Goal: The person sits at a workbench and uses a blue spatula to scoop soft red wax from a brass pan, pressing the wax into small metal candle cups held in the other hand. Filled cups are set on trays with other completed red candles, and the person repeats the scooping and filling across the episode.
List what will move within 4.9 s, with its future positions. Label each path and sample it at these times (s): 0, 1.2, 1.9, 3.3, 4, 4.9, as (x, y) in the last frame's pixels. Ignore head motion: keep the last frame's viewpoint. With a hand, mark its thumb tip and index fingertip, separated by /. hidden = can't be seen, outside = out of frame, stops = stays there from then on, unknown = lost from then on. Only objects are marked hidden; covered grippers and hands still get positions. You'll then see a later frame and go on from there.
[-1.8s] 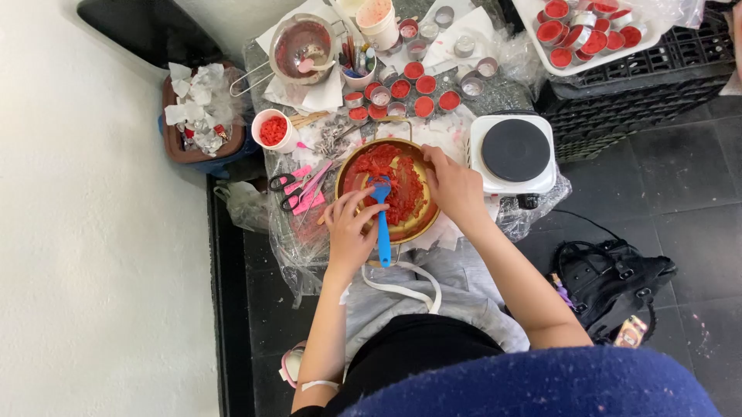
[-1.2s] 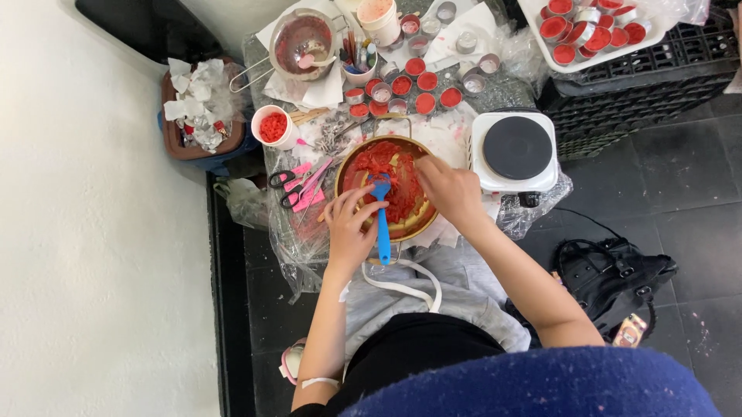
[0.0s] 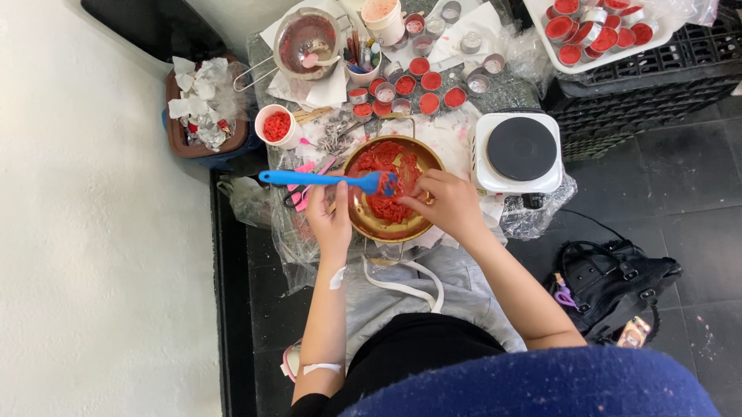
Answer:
blue spatula: (329, 180) (438, 144) (426, 157) (410, 195) (460, 186) (461, 173)
right hand: (403, 202)/(418, 198) (429, 130)/(439, 142) (415, 162)/(425, 153) (405, 203)/(403, 203) (465, 181)/(463, 180) (446, 168)/(454, 168)

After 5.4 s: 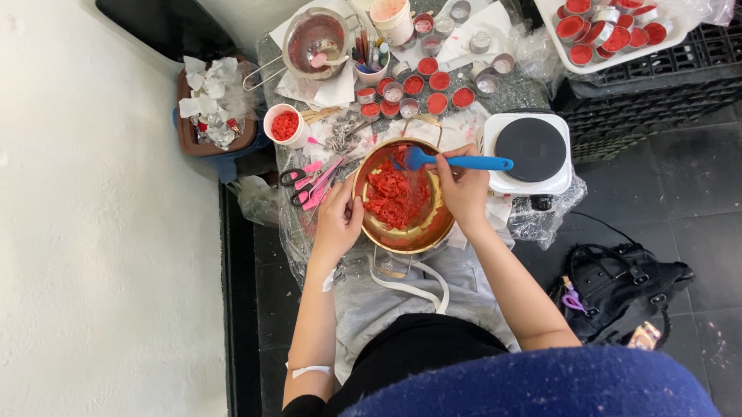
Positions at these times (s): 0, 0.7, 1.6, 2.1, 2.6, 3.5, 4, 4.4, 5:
blue spatula: (454, 161) (436, 156) (410, 191) (468, 169) (465, 153) (428, 158) (456, 154) (447, 147) (470, 161)
left hand: (359, 198)/(358, 170) (354, 195)/(353, 170) (350, 182)/(351, 166) (356, 188)/(351, 170) (362, 196)/(361, 167) (364, 192)/(360, 169) (360, 190)/(357, 167) (362, 192)/(359, 168) (357, 184)/(355, 166)
right hand: (439, 157)/(448, 157) (420, 155)/(426, 152) (397, 203)/(402, 197) (455, 162)/(462, 160) (451, 147)/(458, 146) (420, 156)/(427, 151) (441, 149)/(451, 149) (435, 143)/(444, 140) (456, 163)/(459, 157)

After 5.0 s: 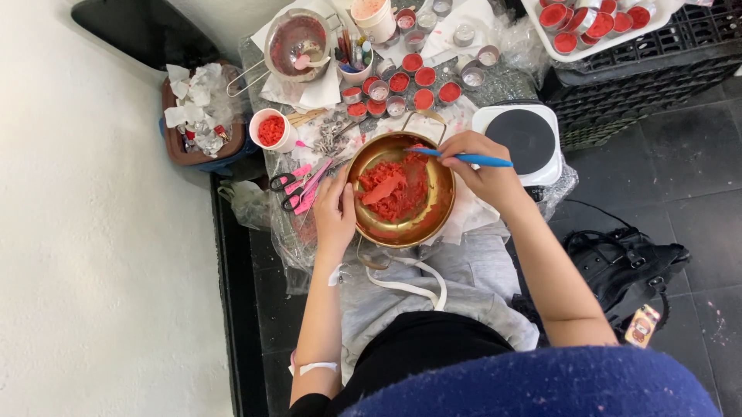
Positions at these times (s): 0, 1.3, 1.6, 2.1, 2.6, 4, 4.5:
blue spatula: (459, 156) (454, 163) (456, 176) (455, 189) (453, 207) (456, 196) (465, 194)
left hand: (348, 185)/(345, 166) (350, 179)/(348, 159) (348, 177)/(347, 159) (351, 174)/(349, 157) (350, 173)/(348, 156) (349, 170)/(348, 153) (345, 168)/(345, 151)
right hand: (445, 159)/(448, 153) (455, 174)/(443, 164) (453, 185)/(448, 177) (448, 194)/(447, 192) (443, 211)/(437, 209) (449, 202)/(450, 195) (459, 199)/(458, 197)

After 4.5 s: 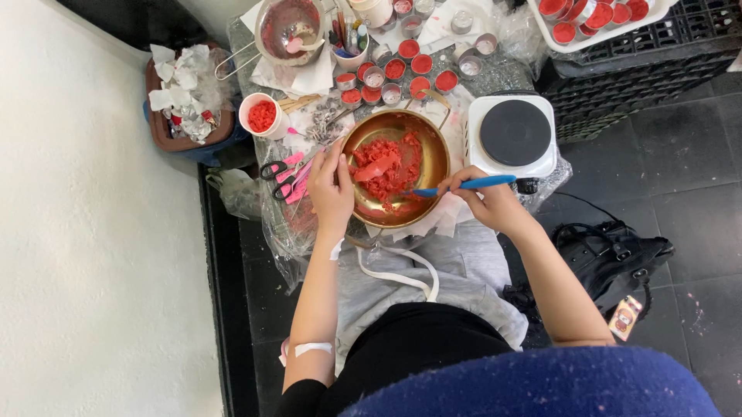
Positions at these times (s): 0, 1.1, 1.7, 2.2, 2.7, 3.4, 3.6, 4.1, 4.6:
blue spatula: (463, 185) (471, 178) (454, 191) (438, 206) (432, 206) (427, 210) (424, 205) (440, 200) (450, 194)
right hand: (456, 191)/(455, 188) (466, 179)/(465, 174) (446, 190)/(447, 186) (431, 204)/(430, 202) (427, 207)/(426, 204) (419, 210)/(416, 207) (420, 203)/(417, 202) (430, 202)/(429, 202) (442, 196)/(438, 193)

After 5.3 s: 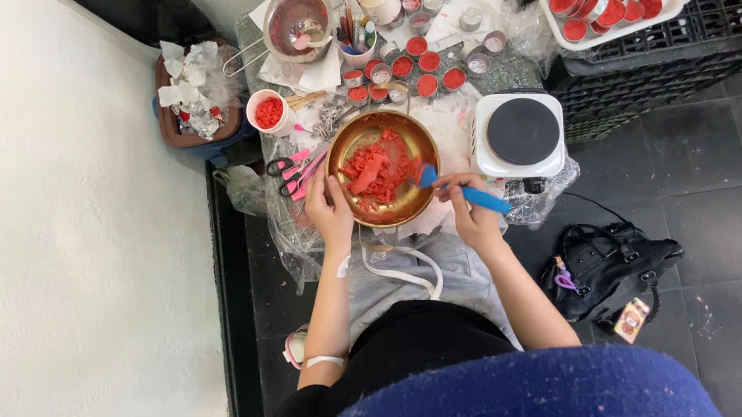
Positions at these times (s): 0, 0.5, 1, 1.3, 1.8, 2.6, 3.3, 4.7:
blue spatula: (461, 191) (464, 169) (405, 160) (371, 165) (390, 162) (407, 173) (454, 144) (402, 193)
left hand: (331, 176)/(324, 161) (338, 190)/(329, 170) (337, 189)/(328, 171) (338, 190)/(330, 174) (339, 191)/(331, 173) stops
right hand: (454, 185)/(450, 184) (456, 155)/(456, 159) (398, 148)/(403, 148) (354, 151)/(369, 154) (371, 157)/(385, 159) (399, 155)/(403, 165) (448, 131)/(450, 139) (392, 191)/(393, 185)

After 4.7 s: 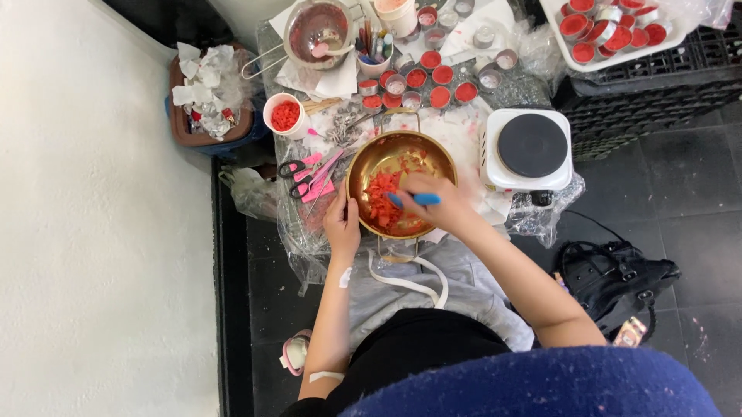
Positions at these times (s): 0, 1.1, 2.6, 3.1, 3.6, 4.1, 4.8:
blue spatula: (413, 199) (415, 208) (431, 211) (388, 162) (425, 195) (467, 186) (443, 200)
right hand: (403, 197)/(404, 191) (405, 209)/(407, 203) (423, 201)/(422, 206) (357, 158)/(371, 168) (402, 195)/(421, 199) (449, 171)/(448, 185) (431, 196)/(431, 199)

